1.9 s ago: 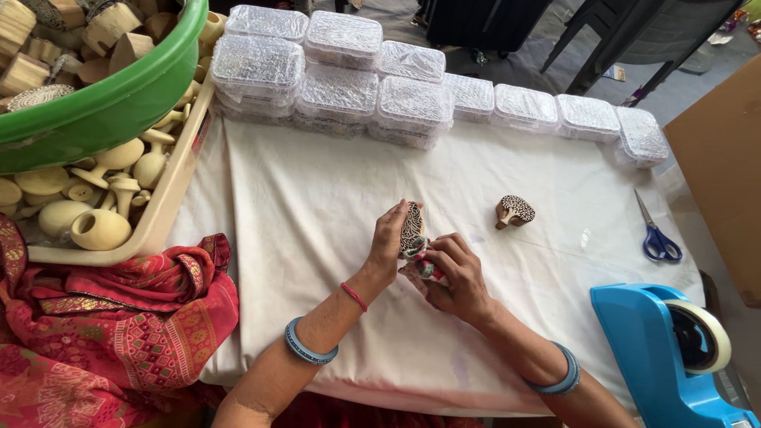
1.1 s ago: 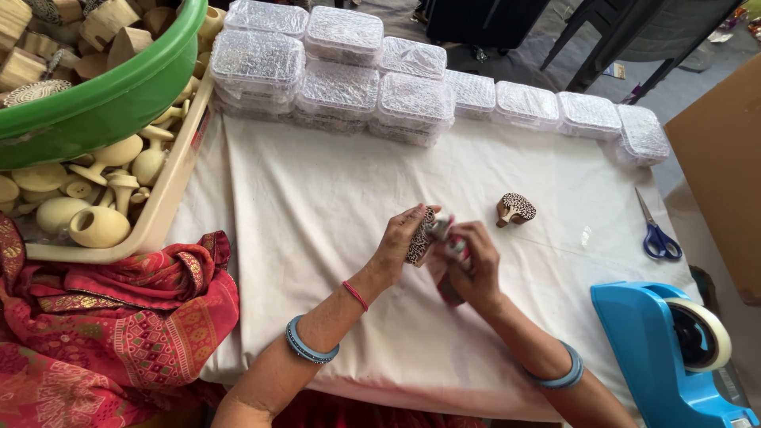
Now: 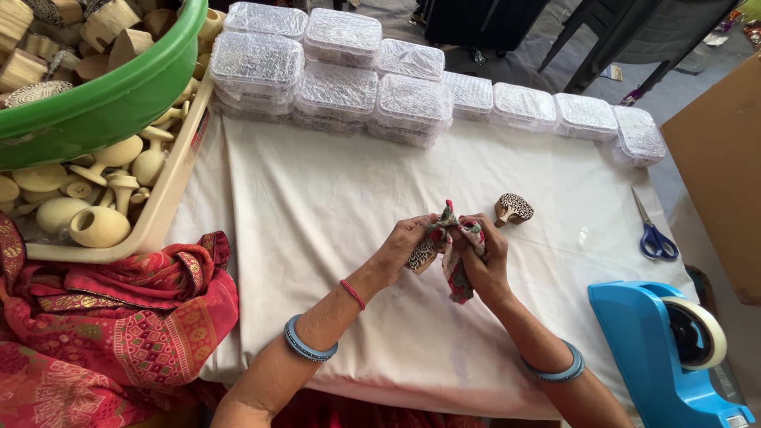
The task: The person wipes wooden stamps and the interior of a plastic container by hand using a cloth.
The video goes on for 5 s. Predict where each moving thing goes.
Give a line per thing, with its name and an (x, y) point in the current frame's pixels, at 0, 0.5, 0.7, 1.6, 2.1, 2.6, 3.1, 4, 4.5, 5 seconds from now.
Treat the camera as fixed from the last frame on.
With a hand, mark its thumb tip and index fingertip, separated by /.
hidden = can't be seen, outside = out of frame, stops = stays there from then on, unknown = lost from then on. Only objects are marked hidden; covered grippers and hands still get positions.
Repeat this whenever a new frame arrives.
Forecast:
oblong carved wooden stamp: (424, 250) (427, 250) (427, 251) (426, 252) (415, 229) (420, 238) (430, 253) (411, 220) (421, 233) (425, 248)
red and green patterned wiping cloth: (460, 247) (460, 246) (459, 247) (459, 249) (428, 269) (447, 253) (464, 239) (445, 255) (452, 248) (458, 247)
left hand: (433, 215)/(449, 227) (431, 218)/(449, 228) (432, 220)/(448, 227) (432, 222)/(447, 230) (413, 204)/(428, 206) (420, 204)/(440, 204) (438, 219)/(455, 232) (410, 199)/(417, 187) (422, 204)/(442, 197) (433, 215)/(452, 213)
right hand: (456, 233)/(456, 226) (452, 228)/(450, 227) (450, 227)/(448, 226) (450, 228)/(448, 227) (426, 276)/(423, 251) (447, 255)/(443, 239) (464, 224)/(467, 221) (429, 254)/(434, 235) (452, 244)/(448, 227) (461, 246)/(459, 226)

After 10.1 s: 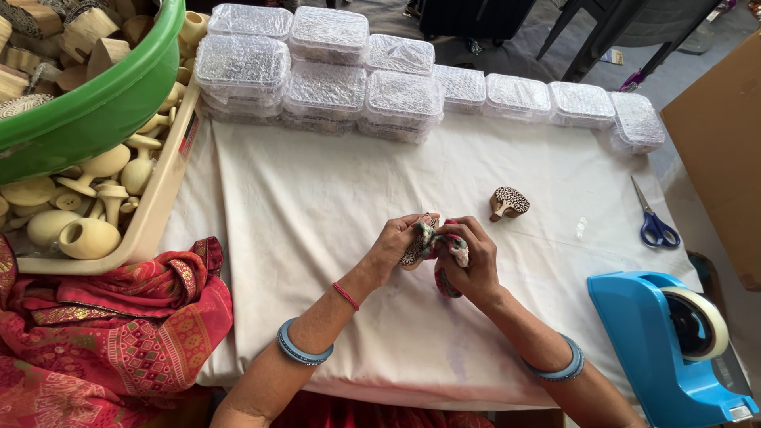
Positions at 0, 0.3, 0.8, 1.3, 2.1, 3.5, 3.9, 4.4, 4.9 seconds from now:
oblong carved wooden stamp: (416, 244) (416, 244) (416, 244) (420, 249) (413, 228) (432, 237) (433, 216) (455, 218) (443, 225)
red and green patterned wiping cloth: (447, 250) (447, 250) (447, 250) (456, 243) (429, 261) (470, 225) (465, 227) (449, 230) (457, 221)
left hand: (427, 217)/(442, 220) (428, 217)/(442, 221) (426, 220)/(441, 223) (429, 217)/(444, 225) (409, 203)/(430, 202) (437, 203)/(431, 205) (422, 205)/(430, 197) (454, 235)/(437, 187) (453, 240)/(437, 187)
right hand: (442, 248)/(441, 230) (443, 247)/(441, 228) (442, 247)/(440, 229) (455, 237)/(453, 221) (425, 263)/(422, 251) (466, 211)/(471, 197) (456, 220)/(465, 199) (454, 244)/(448, 226) (458, 230)/(457, 215)

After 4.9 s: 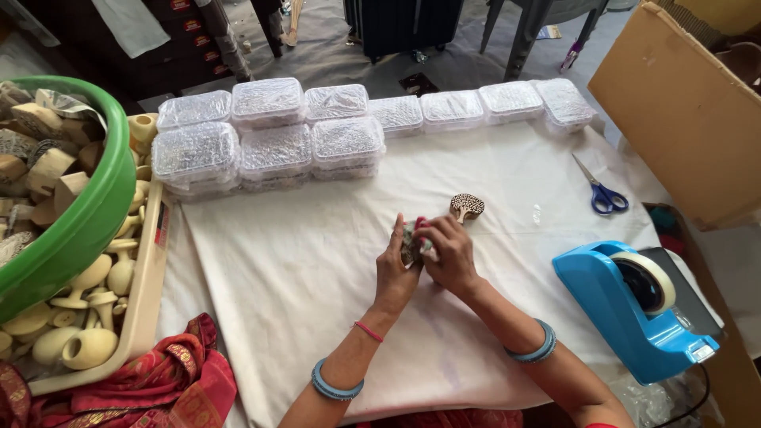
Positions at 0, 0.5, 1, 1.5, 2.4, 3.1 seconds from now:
oblong carved wooden stamp: (410, 245) (411, 236) (416, 227) (414, 240) (411, 231) (425, 204)
red and green patterned wiping cloth: (420, 239) (439, 243) (427, 249) (441, 240) (423, 251) (430, 301)
left hand: (424, 255)/(396, 211) (396, 232)/(406, 218) (395, 233)/(405, 215) (413, 235)/(416, 220) (390, 228)/(415, 226) (432, 208)/(414, 191)
right hand: (424, 247)/(418, 234) (434, 232)/(432, 215) (434, 250)/(424, 232) (440, 228)/(440, 217) (426, 251)/(423, 234) (403, 306)/(395, 289)

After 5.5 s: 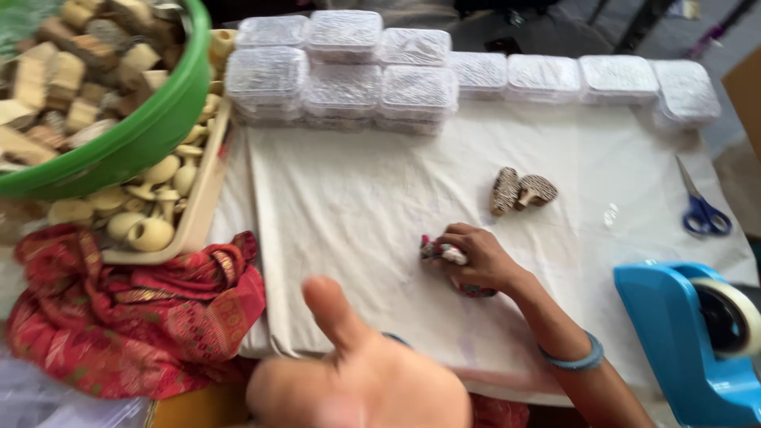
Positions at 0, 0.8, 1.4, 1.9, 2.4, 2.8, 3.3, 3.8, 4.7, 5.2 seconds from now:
red and green patterned wiping cloth: (455, 262) (476, 310) (476, 310) (476, 310) (476, 310) (476, 310) (476, 310) (476, 310) (498, 286) (398, 190)
clear plastic container: hidden outside outside outside outside outside outside (140, 351) (426, 212) (422, 214)
left hand: (550, 408)/(540, 411) (113, 275)/(109, 245) outside outside outside outside outside unknown
right hand: (443, 267)/(439, 249) (459, 261)/(456, 240) (406, 272)/(400, 259) (406, 268)/(401, 257) (414, 260)/(409, 251) (417, 256)/(414, 247) (416, 255)/(413, 247) (408, 255)/(404, 247) (505, 290)/(505, 259) (433, 190)/(432, 164)

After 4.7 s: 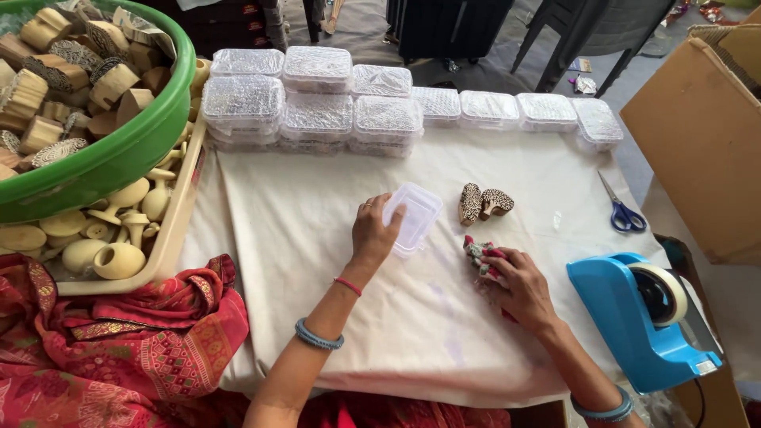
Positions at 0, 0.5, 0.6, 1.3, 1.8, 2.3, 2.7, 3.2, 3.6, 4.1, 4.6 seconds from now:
red and green patterned wiping cloth: (490, 269) (402, 185) (398, 186) (386, 207) (395, 180) (400, 178) (426, 196) (409, 189) (393, 181) (391, 212) (413, 186)
left hand: (403, 210)/(389, 195) (423, 254)/(378, 184) (423, 255)/(378, 184) (422, 257)/(377, 186) (425, 256)/(378, 186) (426, 257)/(380, 186) (427, 256)/(381, 186) (424, 255)/(381, 186) (425, 255)/(382, 186) (419, 252)/(378, 186) (427, 256)/(381, 186)
right hand: (486, 285)/(483, 257) (416, 197)/(415, 174) (407, 208)/(404, 187) (401, 233)/(398, 216) (405, 208)/(405, 188) (404, 200)/(403, 182) (435, 226)/(433, 211) (416, 220)/(414, 206) (404, 209)/(403, 195) (403, 242)/(397, 221) (411, 209)/(418, 189)

